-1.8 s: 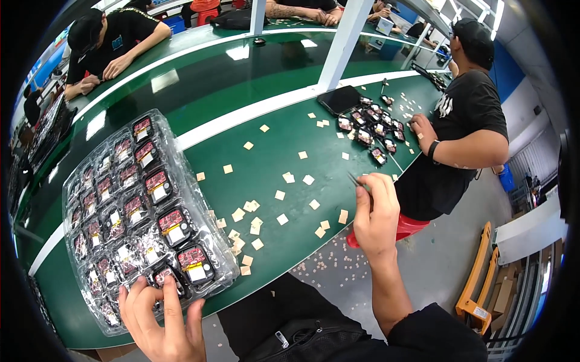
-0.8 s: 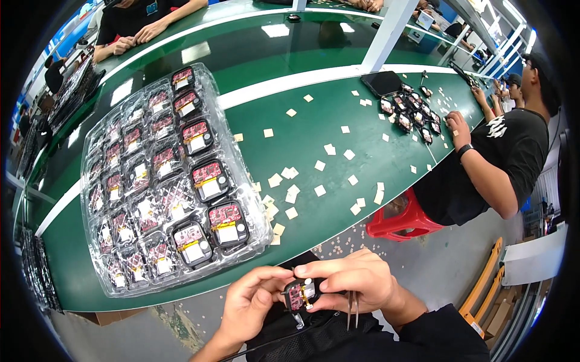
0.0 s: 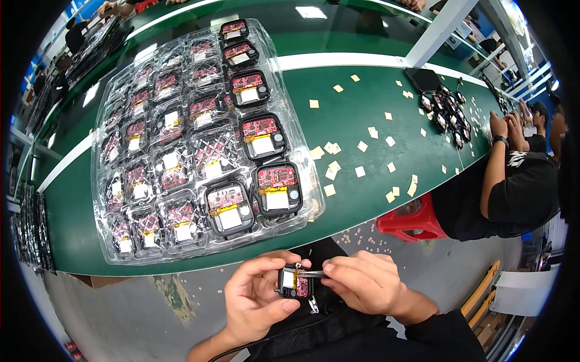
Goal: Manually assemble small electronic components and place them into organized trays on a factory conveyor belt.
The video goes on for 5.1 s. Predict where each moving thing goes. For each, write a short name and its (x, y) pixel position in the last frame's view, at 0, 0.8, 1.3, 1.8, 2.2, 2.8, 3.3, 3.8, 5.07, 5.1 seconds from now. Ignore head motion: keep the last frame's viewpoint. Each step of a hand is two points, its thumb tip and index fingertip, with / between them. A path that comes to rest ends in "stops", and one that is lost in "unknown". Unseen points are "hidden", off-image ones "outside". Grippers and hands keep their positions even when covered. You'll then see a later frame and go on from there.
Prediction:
metal tweezers: (315, 273) (313, 270) (311, 275) (432, 147) (435, 134) (432, 140) (432, 141) (432, 142) (386, 300) (382, 300)
black module with red circuit board: (295, 283) (295, 283) (297, 289) (256, 328) (186, 164) (217, 162) (216, 151) (219, 147) (214, 150) (214, 150)
black module with red circuit board: hidden hidden hidden hidden hidden (426, 129) (426, 129) (426, 129) (344, 278) (338, 279)
left hand: (298, 307)/(276, 258) (301, 309)/(282, 262) (304, 312)/(282, 266) (270, 357)/(208, 324) (201, 188)/(175, 169) (230, 197)/(209, 148) (213, 183)/(203, 129) (216, 181)/(220, 156) (353, 308)/(334, 252) (353, 314)/(330, 253)
right hand: (327, 276)/(324, 262) (324, 273)/(325, 264) (328, 275)/(325, 269) (424, 147)/(432, 134) (430, 132)/(439, 129) (427, 134)/(433, 134) (426, 135)/(433, 135) (426, 135)/(432, 134) (344, 300)/(375, 259) (337, 306)/(368, 265)

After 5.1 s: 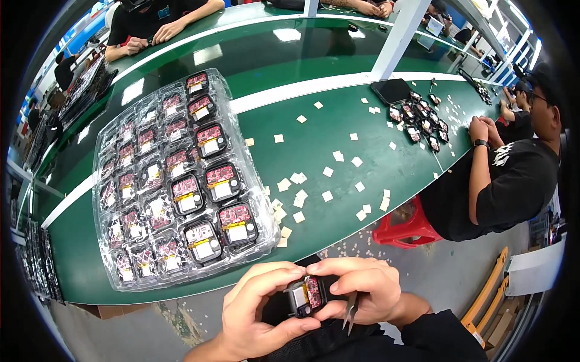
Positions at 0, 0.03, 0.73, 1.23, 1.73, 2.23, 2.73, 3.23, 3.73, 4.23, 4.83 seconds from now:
metal tweezers: (351, 313) (347, 313) (294, 285) (295, 284) (298, 283) (296, 281) (295, 283) (299, 285) (353, 222) (360, 163) (409, 155)
black module with red circuit board: (305, 296) (302, 297) (280, 300) (282, 300) (281, 299) (280, 297) (280, 298) (278, 309) (161, 177) (175, 162) (179, 158)
left hand: (318, 322)/(291, 274) (320, 327)/(290, 275) (294, 323)/(259, 281) (296, 322)/(261, 282) (297, 321)/(266, 280) (294, 319)/(266, 278) (293, 321)/(265, 280) (292, 333)/(260, 296) (178, 196)/(153, 184) (188, 184)/(177, 171) (187, 204)/(181, 167)
right hand: (312, 315)/(333, 278) (306, 320)/(327, 283) (306, 283)/(305, 276) (309, 282)/(305, 277) (306, 284)/(306, 277) (305, 283)/(304, 276) (307, 284)/(305, 277) (306, 284)/(306, 276) (345, 223)/(349, 213) (360, 167)/(362, 157) (403, 154)/(412, 147)

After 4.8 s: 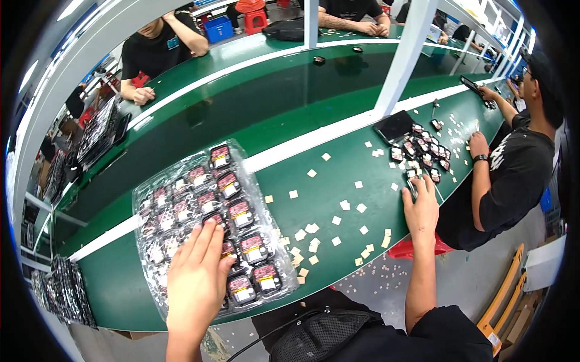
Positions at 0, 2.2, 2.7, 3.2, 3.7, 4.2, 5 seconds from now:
metal tweezers: (412, 189) (404, 191) (394, 206) (376, 297) (397, 353) (401, 355) (336, 360)
black module with red circuit board: (412, 175) (401, 180) (388, 197) (376, 215) stops
left hand: (226, 259)/(218, 230) (170, 351)/(172, 342) (252, 344)/(253, 337) outside outside outside outside
right hand: (407, 189)/(415, 181) (400, 188)/(406, 186) (391, 207)/(396, 202) (366, 306)/(370, 293) outside/(397, 360) outside outside/(331, 359)

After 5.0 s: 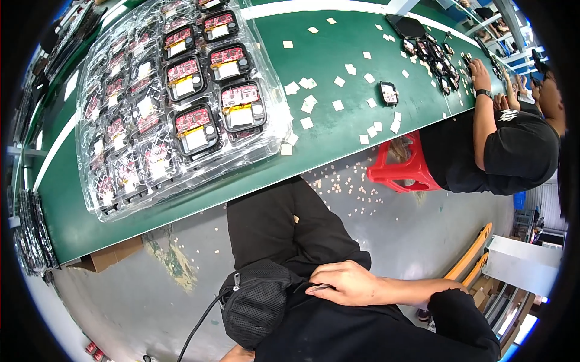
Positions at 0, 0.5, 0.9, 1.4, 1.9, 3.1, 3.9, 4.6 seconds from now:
metal tweezers: (320, 287) (257, 318) (318, 272) (270, 306) (265, 311) (394, 111) (327, 234) (274, 225)
black module with red circuit board: (388, 93) (388, 93) (388, 93) (388, 93) (388, 93) (390, 95) (280, 235) (254, 245)
left hand: (253, 359)/(252, 352) outside/(253, 360) (247, 321)/(246, 308) (273, 311)/(270, 306) (266, 315)/(261, 310) (314, 275)/(319, 264) (289, 261)/(272, 205) (252, 275)/(238, 215)
right hand: (310, 295)/(313, 285) (262, 317)/(273, 307) (314, 281)/(319, 275) (373, 313)/(366, 310) (378, 303)/(375, 298) (381, 104)/(396, 92) (284, 270)/(299, 212) (296, 226)/(287, 218)

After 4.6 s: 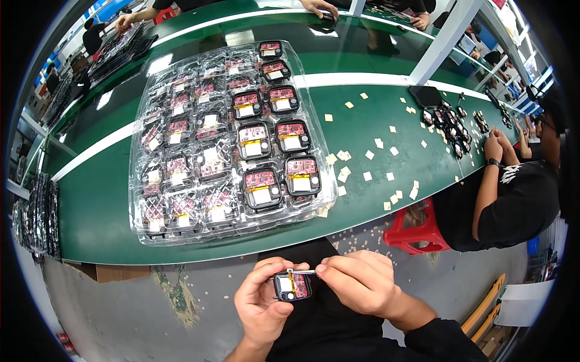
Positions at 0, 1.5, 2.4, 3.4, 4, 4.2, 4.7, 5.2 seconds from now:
metal tweezers: (307, 271) (305, 268) (308, 267) (326, 264) (357, 236) (375, 227) (454, 154) (445, 169)
black module with red circuit board: (293, 285) (292, 280) (295, 278) (284, 289) (207, 198) (222, 194) stops
black module with red circuit board: (458, 150) (458, 150) (458, 150) (458, 150) (458, 150) (458, 150) (459, 151) (441, 159)
left hand: (286, 310)/(277, 260) (288, 300)/(280, 254) (293, 299)/(282, 252) (294, 316)/(266, 272) (225, 217)/(212, 207) (242, 224)/(224, 201) (236, 231)/(226, 197) (287, 290)/(281, 282)
right hand: (325, 275)/(321, 266) (322, 268)/(321, 259) (319, 271)/(318, 262) (331, 268)/(333, 257) (357, 241)/(361, 232) (370, 231)/(375, 220) (444, 153)/(455, 153) (432, 167)/(441, 157)

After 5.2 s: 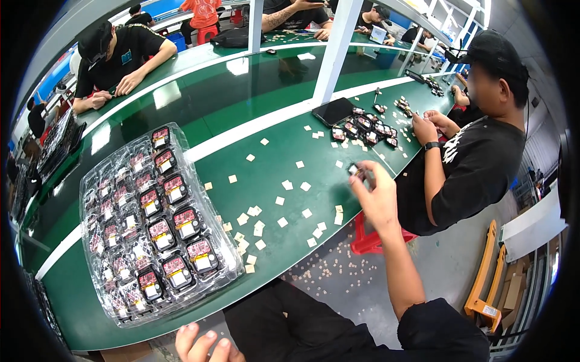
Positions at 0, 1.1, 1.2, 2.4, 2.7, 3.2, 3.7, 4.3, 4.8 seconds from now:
metal tweezers: (366, 179) (252, 315) (252, 315) (256, 313) (256, 314) (252, 314) (279, 294) (284, 285) (306, 237)
black module with red circuit board: (357, 172) (235, 324) (235, 324) (237, 323) (237, 323) (235, 322) (219, 346) (128, 293) (128, 289)
left hand: (230, 342)/(222, 337) (237, 340)/(229, 308) (237, 339)/(229, 308) (234, 335)/(233, 308) (234, 333)/(236, 309) (238, 334)/(229, 308) (234, 359)/(215, 325) (157, 299)/(142, 294) (158, 307)/(140, 294)
right hand: (351, 183)/(358, 169) (266, 317)/(262, 307) (266, 316)/(261, 307) (266, 314)/(261, 305) (267, 315)/(262, 307) (265, 316)/(260, 307) (282, 300)/(280, 292) (286, 289)/(283, 281) (308, 240)/(306, 233)

